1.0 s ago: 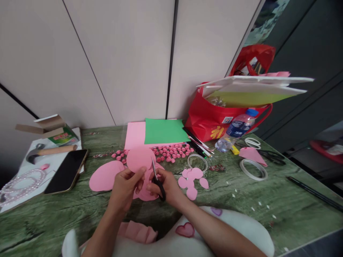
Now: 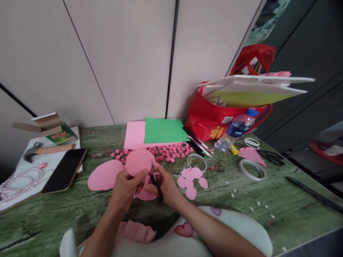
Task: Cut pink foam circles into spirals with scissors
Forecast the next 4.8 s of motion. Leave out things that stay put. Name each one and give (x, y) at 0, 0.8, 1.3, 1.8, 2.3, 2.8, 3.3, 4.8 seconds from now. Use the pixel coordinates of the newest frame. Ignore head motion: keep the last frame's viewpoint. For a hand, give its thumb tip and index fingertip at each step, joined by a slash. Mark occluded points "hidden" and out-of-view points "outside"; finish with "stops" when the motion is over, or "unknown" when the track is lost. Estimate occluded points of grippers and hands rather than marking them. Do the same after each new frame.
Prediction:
left hand: (148, 171)/(143, 183) (147, 170)/(141, 184) (146, 170)/(142, 180) (148, 172)/(143, 182) (148, 170)/(144, 178) (146, 170)/(143, 178) (146, 168)/(146, 174) (147, 170)/(144, 176)

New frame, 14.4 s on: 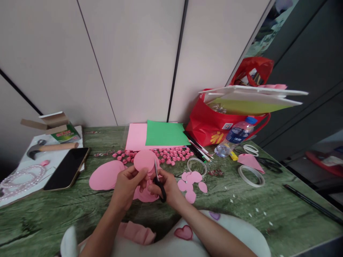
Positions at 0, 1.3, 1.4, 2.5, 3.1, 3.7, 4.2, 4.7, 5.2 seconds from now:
right hand: (146, 191)/(153, 181) (146, 191)/(155, 175) stops

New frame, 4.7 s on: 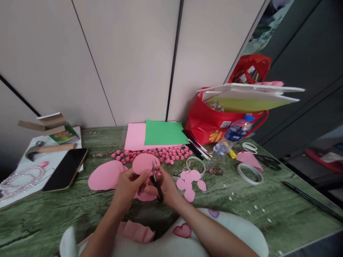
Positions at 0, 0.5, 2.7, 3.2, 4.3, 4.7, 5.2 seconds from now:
left hand: (150, 171)/(147, 180) (150, 171)/(146, 178) (151, 187)/(151, 184) (151, 168)/(150, 171) (150, 173)/(147, 178) (149, 171)/(147, 177) (146, 170)/(145, 174)

